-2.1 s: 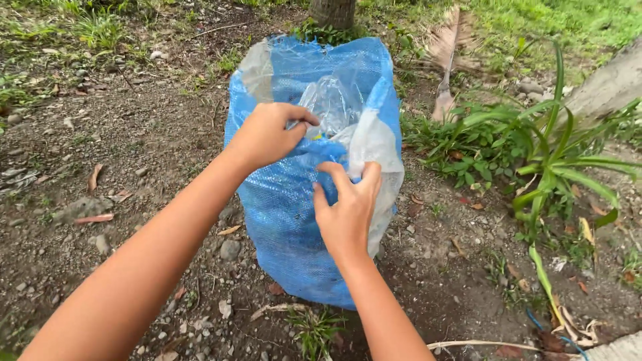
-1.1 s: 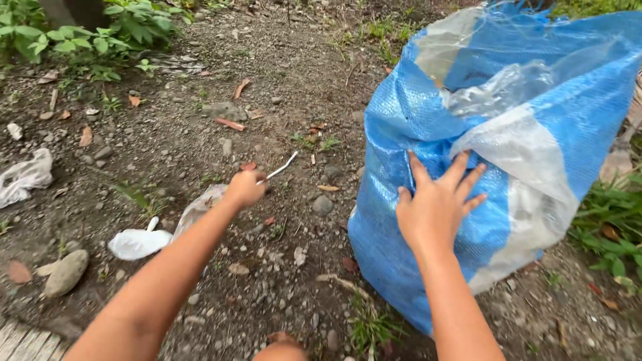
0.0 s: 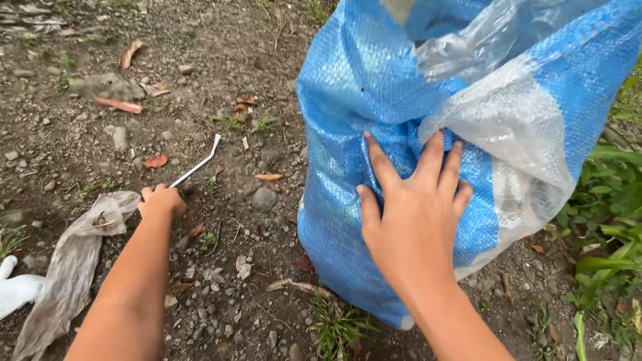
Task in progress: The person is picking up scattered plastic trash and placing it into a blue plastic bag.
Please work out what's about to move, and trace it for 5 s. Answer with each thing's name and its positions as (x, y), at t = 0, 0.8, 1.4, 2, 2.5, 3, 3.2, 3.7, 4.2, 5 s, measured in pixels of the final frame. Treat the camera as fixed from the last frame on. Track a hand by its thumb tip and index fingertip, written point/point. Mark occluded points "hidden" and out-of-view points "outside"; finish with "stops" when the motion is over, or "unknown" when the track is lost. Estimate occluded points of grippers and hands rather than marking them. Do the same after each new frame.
blue and white woven sack: (446, 145) (477, 166) (487, 180) (510, 232) (466, 202) (476, 192) (494, 183) (470, 213) (431, 197) (439, 194)
white plastic straw: (198, 165) (211, 145) outside (563, 106) hidden hidden hidden hidden hidden hidden
beige and white plastic wrappers: (60, 273) (60, 273) (60, 273) (60, 273) (60, 273) (60, 273) (60, 273) (60, 273) (60, 273) (52, 305)
left hand: (176, 206)/(177, 196) (167, 196)/(168, 171) (261, 73)/outside (502, 95)/(494, 73) (488, 96)/(464, 88) (391, 118)/(407, 108) (378, 149)/(408, 115) (220, 217)/(222, 182) (125, 302)/(130, 270) (117, 291)/(103, 274)
right hand: (363, 191)/(369, 139) (382, 207)/(401, 154) (439, 214)/(500, 179) (549, 255)/(627, 227) (437, 227)/(512, 166) (377, 220)/(406, 149) (401, 221)/(414, 163) (322, 204)/(388, 145) (343, 212)/(358, 154) (336, 215)/(346, 155)

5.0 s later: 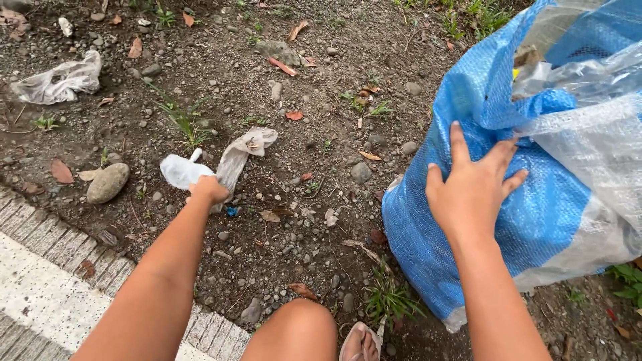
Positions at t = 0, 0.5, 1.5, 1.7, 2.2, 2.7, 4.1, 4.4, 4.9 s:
blue and white woven sack: (527, 170) (524, 170) (641, 182) outside outside (624, 56) (640, 88) outside (641, 111)
beige and white plastic wrappers: (221, 165) (219, 167) (549, 60) outside hidden outside (598, 179) (559, 180) (559, 180)
left hand: (228, 193)/(222, 179) (229, 198)/(222, 183) (406, 118)/(430, 62) (523, 126)/(569, 61) outside outside outside (557, 58)/(559, 60) (531, 41)/(522, 45)
right hand: (431, 167)/(456, 123) (440, 172)/(465, 129) (619, 190)/outside outside outside outside outside outside outside

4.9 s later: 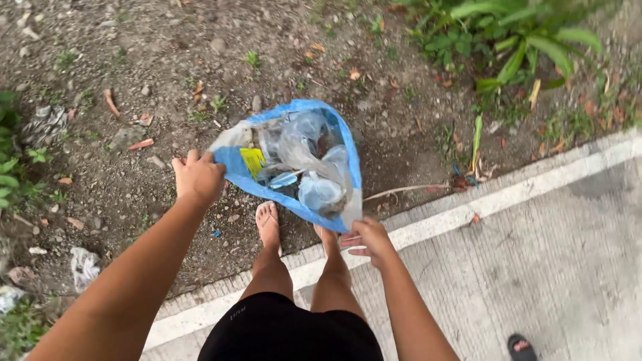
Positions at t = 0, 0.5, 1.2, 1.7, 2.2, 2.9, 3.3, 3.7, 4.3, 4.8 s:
blue and white woven sack: (293, 162) (273, 188) outside outside outside outside outside outside outside outside
left hand: (221, 181)/(220, 175) (202, 236)/(197, 229) outside outside outside outside outside outside outside outside
right hand: (353, 228)/(348, 225) (369, 201)/(359, 194) outside outside outside outside outside (53, 334)/(49, 292) outside outside

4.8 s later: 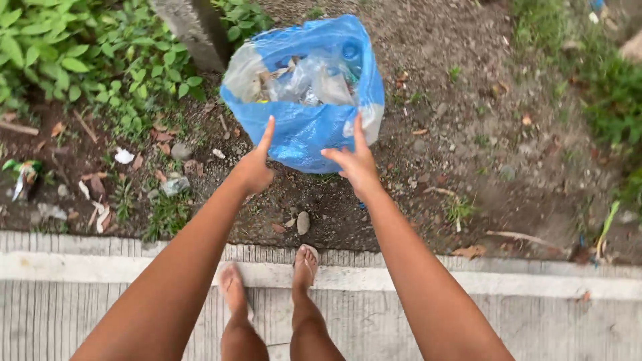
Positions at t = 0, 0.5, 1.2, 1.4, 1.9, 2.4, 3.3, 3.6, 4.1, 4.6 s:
blue and white woven sack: (304, 95) (334, 100) (341, 134) (345, 144) (338, 152) (334, 156) (356, 140) (356, 149) (366, 153) (369, 157)
crumpled dirty translucent plastic bag: (264, 191) (264, 191) (264, 191) (273, 180) (278, 179) (283, 169) (329, 159) (356, 127) (406, 82) (392, 66)
left hand: (264, 172)/(269, 116) (278, 171)/(294, 134) (260, 169)/(266, 168) (268, 180)/(276, 178) (276, 186)/(280, 182) (270, 181)/(271, 169) (305, 171)/(317, 155) (338, 151)/(349, 125) (396, 108)/(404, 85) (349, 118)/(353, 111)
right hand: (323, 152)/(363, 115) (313, 167)/(343, 119) (311, 157)/(321, 141) (317, 157)/(327, 153) (317, 161)/(326, 156) (320, 156)/(330, 153) (367, 160)/(370, 161) (387, 169)/(382, 168) (400, 174)/(394, 168) (344, 174)/(388, 162)

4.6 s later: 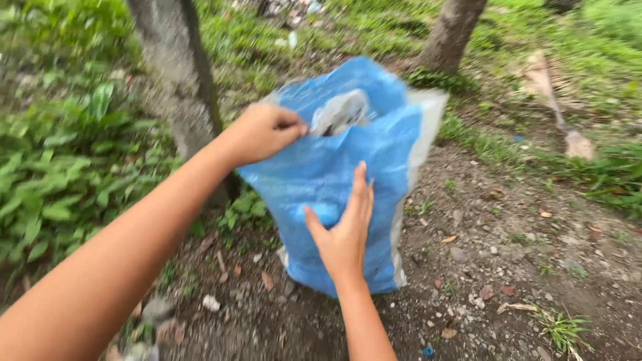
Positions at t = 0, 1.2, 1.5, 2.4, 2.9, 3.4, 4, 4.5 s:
blue and white woven sack: (341, 180) (315, 190) (312, 191) (364, 175) (370, 148) (308, 117) (327, 101) (323, 95)
small clear plastic packet: (142, 353) outside outside (253, 135) (354, 126) hidden hidden hidden
left hand: (301, 137)/(304, 135) outside outside (222, 160)/(233, 130) (326, 130)/(336, 119) (300, 140)/(308, 126) (227, 129)/(237, 111) (200, 116)/(197, 110)
right hand: (311, 204)/(366, 164) (283, 225)/(294, 199) (279, 225)/(289, 196) (323, 225)/(345, 196) (410, 167)/(448, 184) (400, 192)/(390, 219) (448, 218)/(444, 257) (465, 147)/(491, 131)

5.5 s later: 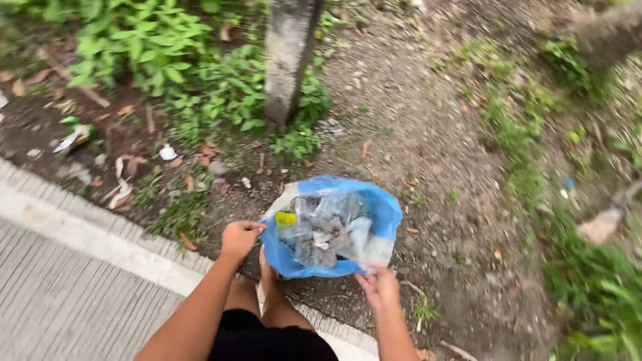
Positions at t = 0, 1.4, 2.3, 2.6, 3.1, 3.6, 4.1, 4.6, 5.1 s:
blue and white woven sack: (331, 226) (188, 201) (174, 152) (193, 136) (192, 140) (230, 120) (199, 118) (177, 120) (172, 122)
small crumpled white scrap: (167, 152) (167, 152) (167, 152) (167, 152) (167, 152) (167, 152) (167, 152) (197, 123) (182, 138)
left hand: (259, 230)/(261, 226) (140, 222)/(142, 209) (110, 180)/(121, 173) (124, 178)/(141, 166) (101, 169)/(127, 166) (139, 127)/(149, 126) (180, 138)/(191, 129) (189, 134)/(199, 127) (173, 140)/(179, 135)
right hand: (376, 264)/(372, 258) (260, 231)/(257, 228) (109, 200)/(122, 171) (109, 171)/(119, 151) (130, 175)/(143, 170) (193, 166)/(193, 172) (184, 143)/(185, 148) (171, 133)/(170, 136) (170, 123)/(172, 129)

